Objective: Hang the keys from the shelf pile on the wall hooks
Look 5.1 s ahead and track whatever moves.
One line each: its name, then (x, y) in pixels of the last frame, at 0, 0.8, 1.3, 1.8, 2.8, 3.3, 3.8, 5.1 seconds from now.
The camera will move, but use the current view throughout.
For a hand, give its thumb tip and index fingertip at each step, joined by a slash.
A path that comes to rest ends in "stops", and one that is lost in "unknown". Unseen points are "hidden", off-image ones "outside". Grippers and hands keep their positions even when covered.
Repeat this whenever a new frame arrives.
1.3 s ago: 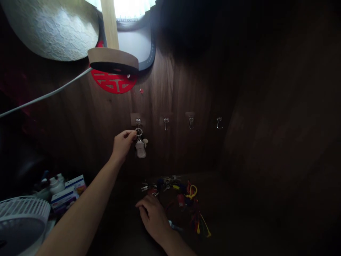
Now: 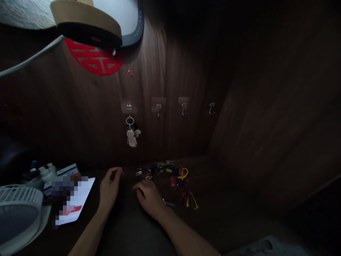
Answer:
bright blue key fob: hidden hidden hidden hidden hidden hidden (180, 167) (180, 151)
key with yellow tag: (169, 171) (174, 174) (178, 176) stops
red charm with yellow cord and tassels: (184, 185) (184, 185) (193, 189) (195, 188) (194, 188) (202, 177) stops
left hand: (122, 169)/(122, 171) (144, 190)/(148, 178) (143, 187)/(141, 197) (135, 185)/(134, 192) (143, 190)/(143, 196) (146, 190)/(145, 197) (160, 179)/(163, 175) (158, 178)/(160, 177)
right hand: (138, 190)/(132, 191) (164, 174)/(159, 165) (183, 171)/(178, 170) (193, 169)/(188, 167) (186, 178)/(182, 174) (190, 173)/(188, 176) (178, 160)/(176, 166) (183, 143)/(182, 148)

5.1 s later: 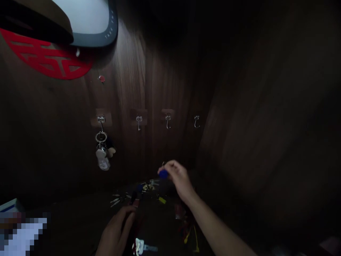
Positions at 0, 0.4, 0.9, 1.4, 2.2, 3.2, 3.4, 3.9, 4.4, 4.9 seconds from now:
bright blue key fob: (163, 174) (168, 137) stops
dark blue key fob: (140, 188) (140, 188) (140, 188) (140, 188) (140, 188) hidden hidden hidden (137, 213) (134, 228)
left hand: (134, 214)/(138, 211) (133, 213)/(137, 212) (133, 214)/(136, 212) (134, 216)/(137, 214) (135, 220)/(139, 222) (133, 222)/(139, 218) (131, 220)/(137, 220) (131, 220)/(136, 207) (134, 209)/(140, 210) (134, 209)/(140, 219)
right hand: (165, 164)/(165, 169) (171, 128)/(171, 131) (170, 138)/(169, 139) (171, 158)/(169, 159) (152, 196)/(145, 193) (144, 216)/(135, 219) (146, 211)/(141, 207) (143, 208)/(141, 209) (140, 201)/(139, 199) (135, 207)/(134, 209)

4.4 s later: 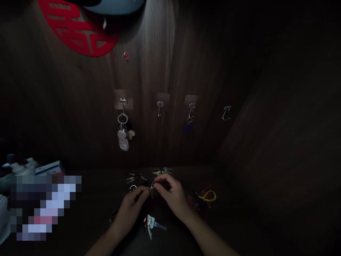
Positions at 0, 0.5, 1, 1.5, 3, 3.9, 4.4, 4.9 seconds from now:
dark blue key fob: (151, 194) (148, 206) (154, 194) (186, 166) (188, 134) stops
left hand: (149, 190)/(155, 192) (149, 190)/(154, 200) (152, 191)/(154, 197) (146, 186)/(150, 192) (146, 185)/(149, 192) (125, 172)/(128, 175) (127, 184)/(126, 190) (132, 191)/(137, 186)
right hand: (155, 185)/(154, 182) (150, 188)/(149, 190) (161, 175)/(162, 178) (186, 149)/(184, 152) (187, 145)/(187, 143) (177, 171)/(176, 171) (164, 190)/(158, 193) (158, 203)/(154, 203)

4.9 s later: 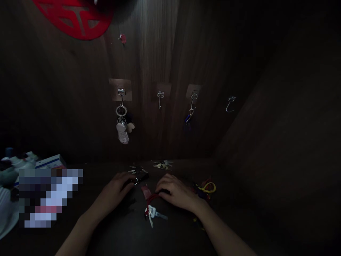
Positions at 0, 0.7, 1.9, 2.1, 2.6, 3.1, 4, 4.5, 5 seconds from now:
black key fob with silver ring: (140, 178) (137, 185) (154, 178) (159, 173) (213, 148) (230, 121) (224, 121) stops
small red pouch charm: (147, 191) (153, 190) hidden hidden (162, 186) stops
left hand: (133, 183)/(138, 179) (131, 189)/(133, 189) (145, 187)/(150, 183) (146, 188)/(151, 186) (148, 190)/(152, 188) (151, 194)/(158, 194) (150, 196)/(156, 197) (150, 196)/(155, 197) (147, 194)/(152, 196)
right hand: (159, 194)/(155, 194) (167, 186)/(164, 185) (154, 179)/(154, 177) (160, 173)/(159, 172) (217, 139)/(214, 139) (236, 112)/(229, 114) (210, 142)/(209, 142) (186, 159)/(184, 157) (171, 173)/(167, 174)

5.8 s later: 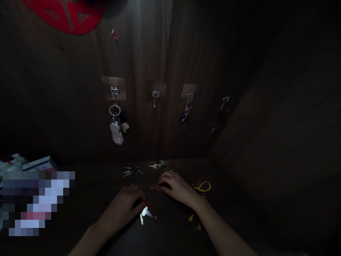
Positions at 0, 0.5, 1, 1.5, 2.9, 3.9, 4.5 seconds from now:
small bunch of brass keys: (156, 166) (156, 166) (156, 166) (156, 179) (148, 183) (147, 190) (147, 187)
silver keys on red cord: (145, 211) (137, 196) (132, 193) (135, 203) stops
small red pouch charm: (156, 188) (164, 201) (171, 200) stops
left hand: (145, 203)/(146, 205) (131, 190)/(136, 180) (124, 191)/(135, 191) (135, 190)/(141, 180) (146, 190)/(147, 181) (145, 186)/(145, 196) (144, 185)/(144, 193)
right hand: (159, 188)/(156, 187) (162, 194)/(165, 197) (163, 179)/(159, 173) (157, 182)/(152, 182) (154, 181)/(148, 178) (150, 187)/(149, 190) (154, 186)/(152, 188)

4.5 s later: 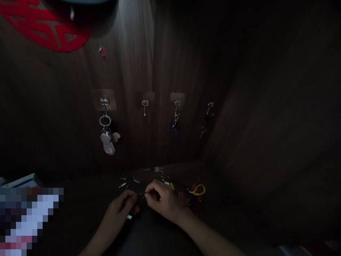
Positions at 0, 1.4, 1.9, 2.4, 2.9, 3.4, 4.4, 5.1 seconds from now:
small bunch of brass keys: (141, 197) (209, 122) stops
key with yellow tag: (171, 185) (171, 185) (171, 185) (171, 185) (166, 183) (171, 185) (166, 190) (164, 192)
left hand: (138, 195)/(138, 204) (140, 204)/(143, 208) (139, 204)/(142, 208) (138, 203)/(142, 207) (134, 201)/(138, 203) (127, 197)/(131, 195) (118, 192)/(122, 188) (106, 189)/(113, 186)
right hand: (148, 195)/(146, 197) (210, 121)/(210, 123) (194, 144)/(194, 144) (165, 173)/(165, 174) (166, 179)/(163, 181) (174, 177)/(169, 176) (168, 185)/(164, 187) (162, 184)/(157, 182)

